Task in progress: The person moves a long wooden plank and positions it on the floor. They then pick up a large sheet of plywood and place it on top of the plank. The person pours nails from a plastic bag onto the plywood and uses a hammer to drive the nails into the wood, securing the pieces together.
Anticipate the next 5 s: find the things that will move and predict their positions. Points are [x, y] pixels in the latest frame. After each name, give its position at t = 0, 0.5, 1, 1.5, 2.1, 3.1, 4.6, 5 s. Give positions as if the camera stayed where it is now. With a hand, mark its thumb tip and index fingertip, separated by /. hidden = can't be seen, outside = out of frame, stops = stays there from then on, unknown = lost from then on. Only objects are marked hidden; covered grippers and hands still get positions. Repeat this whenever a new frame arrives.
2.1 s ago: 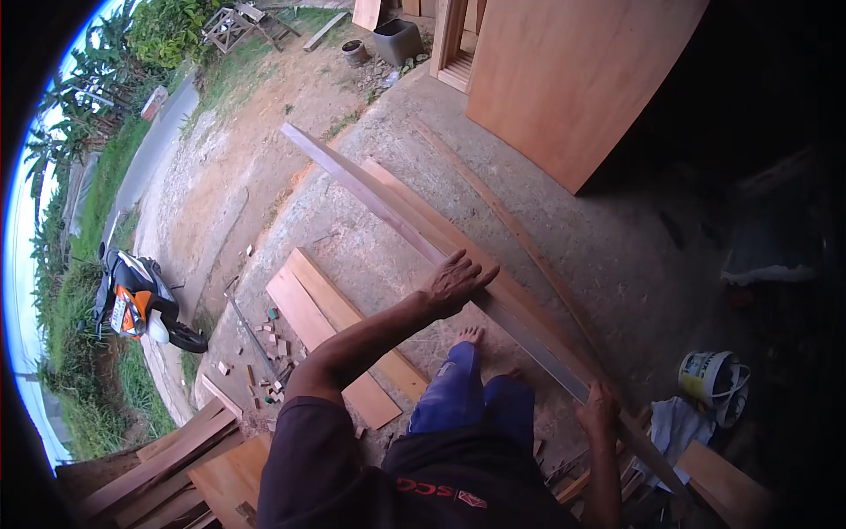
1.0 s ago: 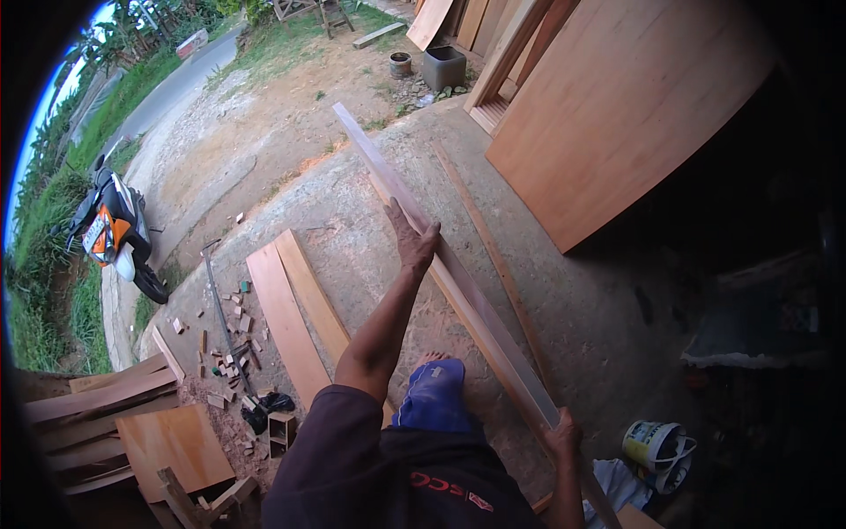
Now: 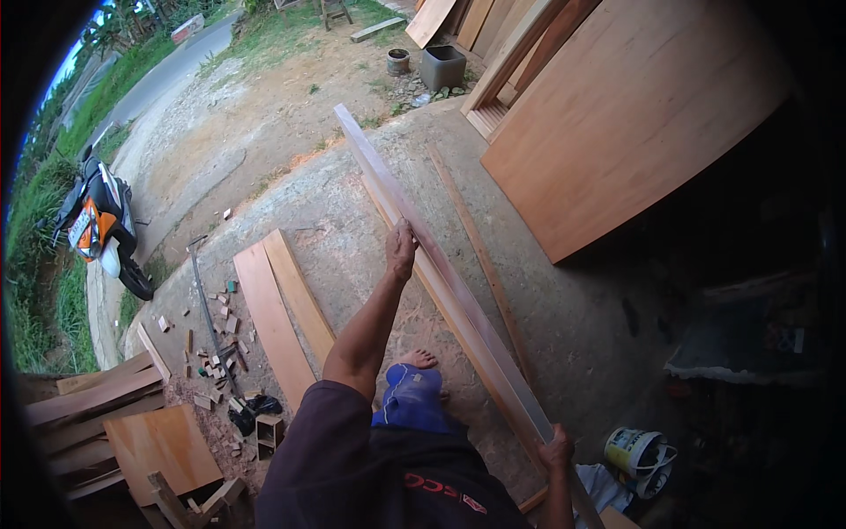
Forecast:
large plywood door panel: [460, 304] [484, 336] [511, 425] [510, 432] [452, 454] [409, 473] [294, 420] [290, 395]
left hand: [405, 220]/[416, 223] [457, 305]/[480, 256] [407, 318]/[434, 309] [409, 307]/[436, 301] [339, 289]/[371, 289] [315, 311]/[337, 315] [253, 368]/[262, 366] [255, 350]/[262, 348]
right hand: [537, 440]/[550, 429] [530, 447]/[541, 435] [486, 443]/[502, 432] [512, 455]/[516, 453] [453, 493]/[456, 488] [399, 515]/[404, 510] outside [372, 519]/[378, 509]

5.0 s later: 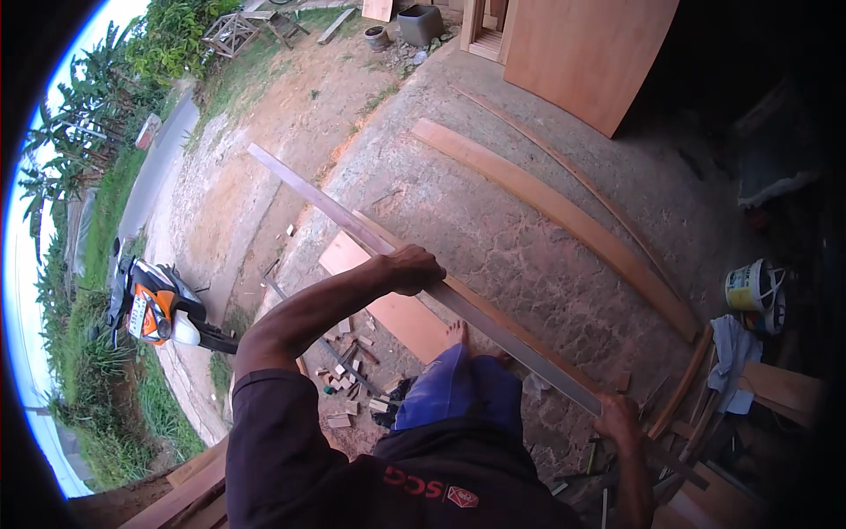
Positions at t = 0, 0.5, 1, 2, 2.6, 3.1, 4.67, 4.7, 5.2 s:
large plywood door panel: [476, 315] [451, 300] [414, 292] [354, 245] [316, 226] [316, 244] [374, 237] [374, 239] [405, 257]
left hand: [420, 284]/[426, 278] [426, 293]/[435, 289] [399, 348]/[383, 313] [294, 347]/[286, 339] [260, 321]/[263, 314] [214, 228]/[217, 223] [365, 75]/[372, 74] [372, 76]/[385, 76] [378, 182]/[404, 195]
right hand: [601, 417]/[602, 403] [569, 407]/[578, 376] [472, 338]/[472, 297] [372, 252]/[383, 235] [301, 189]/[304, 174] [290, 204]/[306, 191] [308, 202]/[315, 229] [308, 201]/[316, 227] [346, 217]/[356, 226]

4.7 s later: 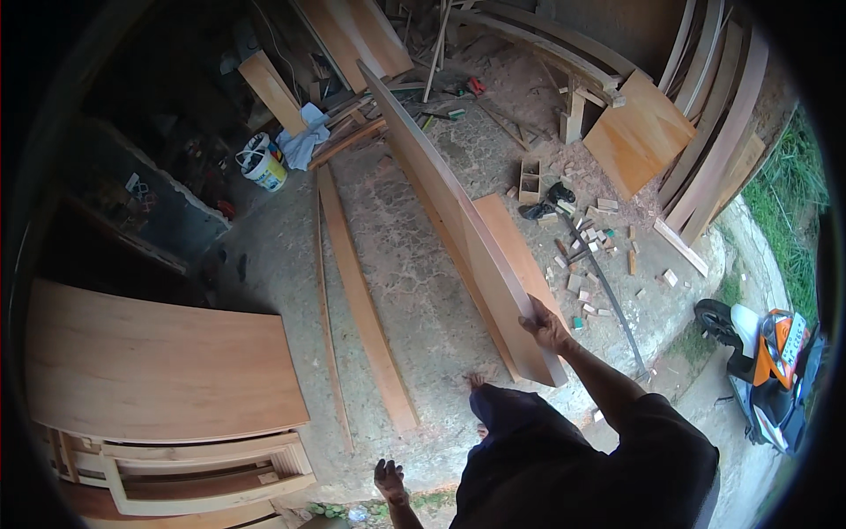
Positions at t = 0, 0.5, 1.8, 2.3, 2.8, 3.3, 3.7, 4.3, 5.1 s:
large plywood door panel: [463, 231] [447, 209] [418, 193] [426, 190] [434, 205] [435, 206] [441, 208] [435, 202] [411, 170]
left hand: [391, 462]/[383, 458] [442, 288]/[434, 280] [448, 257]/[443, 241] [451, 257]/[443, 238] [450, 256]/[445, 239] [452, 253]/[444, 236] [454, 253]/[446, 237] [455, 255]/[446, 238] [464, 257]/[450, 242]
right hand: [521, 324]/[523, 294] [482, 269]/[480, 264] [427, 199]/[430, 204] [428, 189]/[431, 200] [467, 255]/[467, 266] [469, 265]/[468, 268] [473, 264]/[472, 266] [488, 310]/[491, 307] [471, 294]/[487, 273]

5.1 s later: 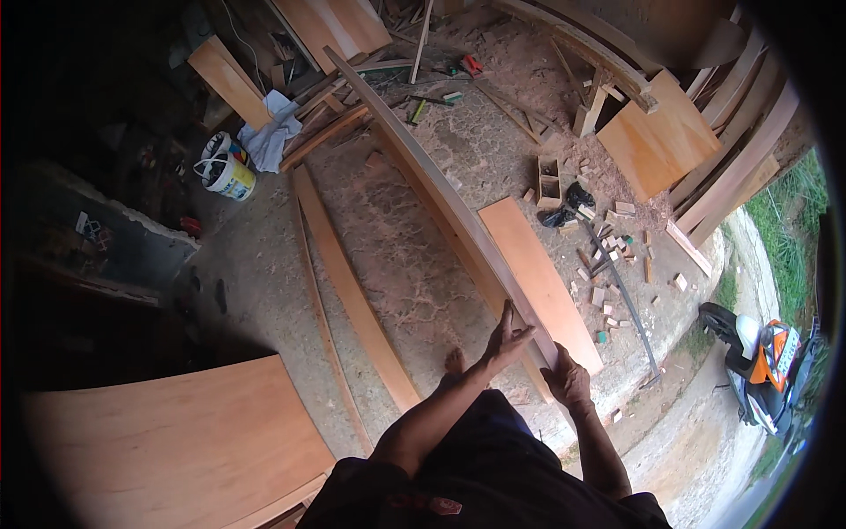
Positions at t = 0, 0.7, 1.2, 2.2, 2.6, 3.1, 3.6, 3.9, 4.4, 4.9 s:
large plywood door panel: [449, 209] [436, 199] [436, 191] [462, 236] [423, 224] [391, 236] [406, 244] [392, 242] [387, 260] [374, 284]
left hand: [533, 329]/[505, 302] [413, 184]/[392, 163] [409, 173]/[402, 158] [370, 407]/[364, 405] [358, 395]/[353, 390] [355, 355]/[357, 345] [260, 403]/[258, 400] [273, 407]/[273, 403] [271, 409]/[269, 404] [336, 332]/[346, 339]
right hand: [543, 371]/[557, 344] [518, 395]/[532, 368] [521, 397]/[536, 370] [543, 373]/[557, 345] [510, 364]/[514, 330] [444, 405]/[444, 377] [455, 402]/[456, 372] [450, 401]/[451, 370] [428, 407]/[430, 380] [398, 421]/[399, 399]

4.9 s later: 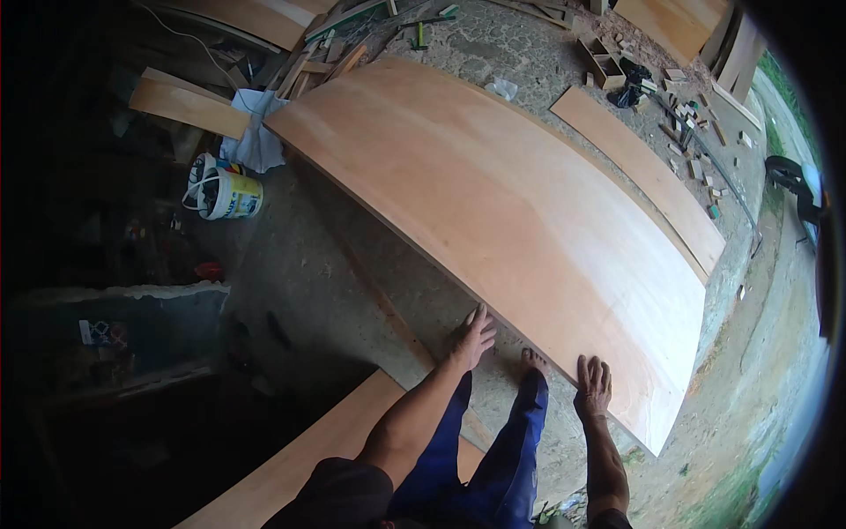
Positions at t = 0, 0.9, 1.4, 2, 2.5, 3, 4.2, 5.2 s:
large plywood door panel: [509, 218] [531, 236] [554, 229] stops
left hand: [480, 306]/[483, 310] [463, 290]/[472, 295] [411, 330]/[395, 324] [511, 377]/[505, 366] [559, 362]/[548, 358] [696, 387]/[691, 386] [748, 264]/[750, 265] [603, 89]/[602, 101]
right hand: [589, 387]/[584, 360] [509, 393]/[521, 374] [487, 415]/[497, 400] [598, 484]/[606, 474] [591, 514]/[595, 507] [738, 456]/[738, 450] [800, 197]/[795, 191] [654, 24]/[651, 27]

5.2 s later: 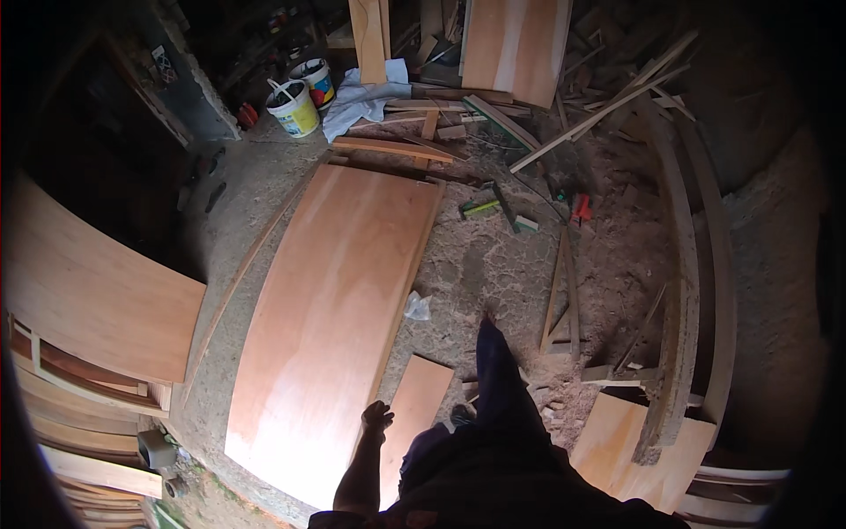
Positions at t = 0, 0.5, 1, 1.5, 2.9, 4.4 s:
small clear plastic bag of nails: [418, 307] [418, 307] [418, 307] [421, 325] [343, 274] [347, 263]
left hand: [381, 401]/[382, 401] [459, 375]/[465, 377] [447, 327]/[454, 335] [441, 333]/[440, 336] [323, 259]/[329, 263] [339, 264]/[337, 264]
right hand: [542, 448]/[540, 444] [554, 222]/[551, 221] [439, 253]/[430, 255] [424, 314]/[419, 316] [344, 263]/[334, 262] [339, 256]/[334, 259]

